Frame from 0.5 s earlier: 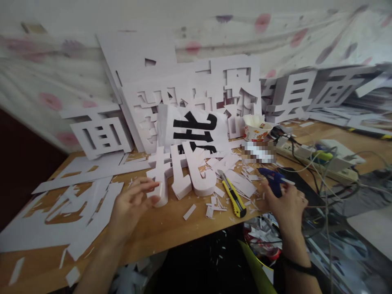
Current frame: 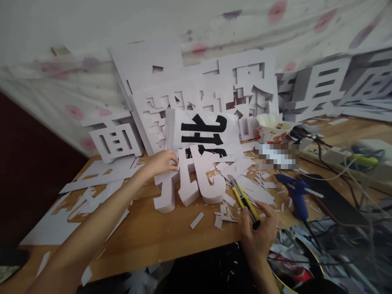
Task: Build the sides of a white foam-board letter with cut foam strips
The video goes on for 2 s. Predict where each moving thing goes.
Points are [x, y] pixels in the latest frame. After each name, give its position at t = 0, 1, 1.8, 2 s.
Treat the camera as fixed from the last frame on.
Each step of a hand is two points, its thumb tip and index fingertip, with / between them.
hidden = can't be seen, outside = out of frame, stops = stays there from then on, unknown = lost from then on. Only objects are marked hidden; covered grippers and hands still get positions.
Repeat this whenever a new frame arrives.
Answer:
left hand: [178, 170]/[180, 167] [178, 171]/[179, 169] [173, 174]/[178, 170] [172, 174]/[179, 169]
right hand: [246, 207]/[256, 202] [245, 207]/[249, 204] [243, 207]/[246, 205] [242, 206]/[244, 204]

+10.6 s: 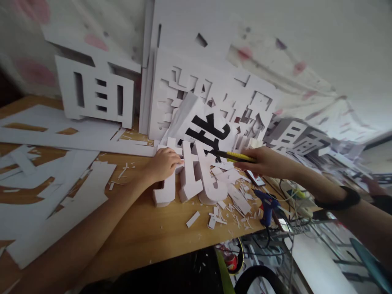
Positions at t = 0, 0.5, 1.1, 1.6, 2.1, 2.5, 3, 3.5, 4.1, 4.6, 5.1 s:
yellow and black utility knife: [238, 157] [273, 192] [315, 205] [300, 208] [300, 219] [286, 219] [280, 220] [380, 256] [288, 222] [279, 212] [284, 218]
left hand: [175, 162]/[183, 166] [268, 201]/[263, 207] [246, 186]/[242, 192] [282, 174]/[255, 183] [283, 216]/[278, 210] [268, 197]/[261, 198] [267, 206]/[261, 196] [252, 176]/[253, 183] [274, 182]/[282, 181] [280, 198]/[272, 189] [267, 194]/[262, 199]
right hand: [234, 165]/[244, 170] [262, 191]/[256, 196] [304, 208]/[292, 202] [289, 208]/[280, 193] [303, 205]/[276, 188] [283, 198]/[259, 191] [273, 207]/[249, 195] [361, 248]/[368, 257] [276, 208]/[269, 190] [270, 197]/[257, 186] [273, 206]/[258, 187]

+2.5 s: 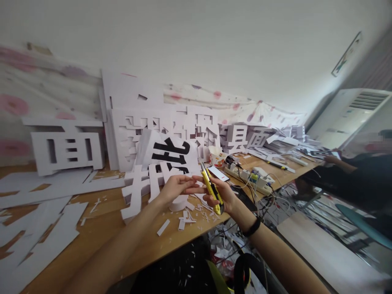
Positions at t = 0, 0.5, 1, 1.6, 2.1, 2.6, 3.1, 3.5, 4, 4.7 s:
yellow and black utility knife: [212, 191] [208, 194] [259, 192] [199, 190] [197, 186] [205, 190] [214, 196] [211, 196] [193, 209] [280, 176]
left hand: [196, 180]/[197, 184] [195, 186]/[195, 182] [185, 170]/[186, 175] [183, 167]/[190, 166] [188, 175]/[195, 174] [184, 176]/[184, 181] [181, 167]/[179, 167] [197, 170]/[191, 173] [196, 156]/[186, 157] [177, 154]/[173, 153]
right hand: [206, 178]/[193, 179] [200, 186]/[190, 185] [246, 190]/[256, 195] [187, 182]/[187, 174] [186, 178]/[186, 175] [193, 183]/[189, 176] [198, 191]/[197, 183] [197, 198]/[198, 187] [204, 223]/[195, 180] [285, 176]/[270, 163]

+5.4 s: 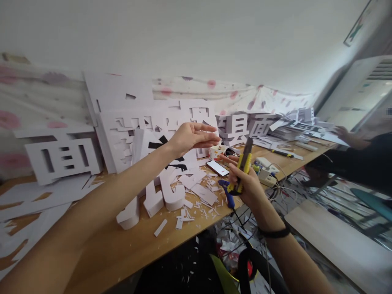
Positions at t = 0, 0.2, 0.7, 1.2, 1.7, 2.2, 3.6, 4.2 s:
yellow and black utility knife: [241, 168] [224, 163] [236, 162] [253, 166] [261, 189] [259, 191] [152, 175] [151, 175]
left hand: [217, 135]/[217, 131] [217, 132]/[216, 128] [220, 179]/[225, 174] [207, 160]/[205, 160] [205, 167]/[200, 171] [195, 161]/[195, 159] [146, 180]/[145, 180] [144, 181]/[145, 182]
right hand: [229, 164]/[229, 158] [212, 159]/[216, 155] [217, 163]/[219, 161] [235, 163]/[236, 159] [247, 180]/[243, 178] [248, 180]/[242, 180] [155, 173]/[156, 175] [157, 168]/[154, 174]

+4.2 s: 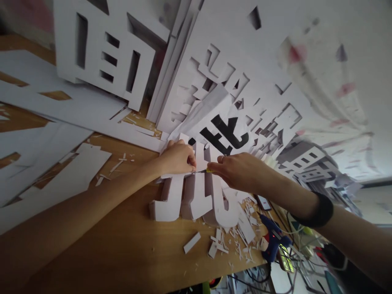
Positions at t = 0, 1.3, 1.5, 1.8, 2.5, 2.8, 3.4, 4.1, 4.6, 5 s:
yellow and black utility knife: [210, 170] [204, 168] [203, 168] [203, 168] [199, 169] [209, 159] [229, 138] [265, 136] [276, 253] outside
left hand: [193, 168]/[194, 170] [193, 167]/[192, 169] [193, 167]/[192, 169] [192, 167]/[192, 169] [192, 167]/[191, 169] [192, 168]/[189, 168] [192, 166]/[188, 168] [193, 168]/[192, 169] [198, 168]/[195, 164] [316, 280]/[283, 243]
right hand: [228, 170]/[215, 171] [222, 163]/[212, 169] [221, 159]/[212, 168] [222, 159]/[213, 168] [218, 158]/[215, 170] [210, 159]/[209, 168] [198, 164]/[204, 173] [235, 161]/[231, 172] [269, 234]/[264, 242] outside/[287, 293]

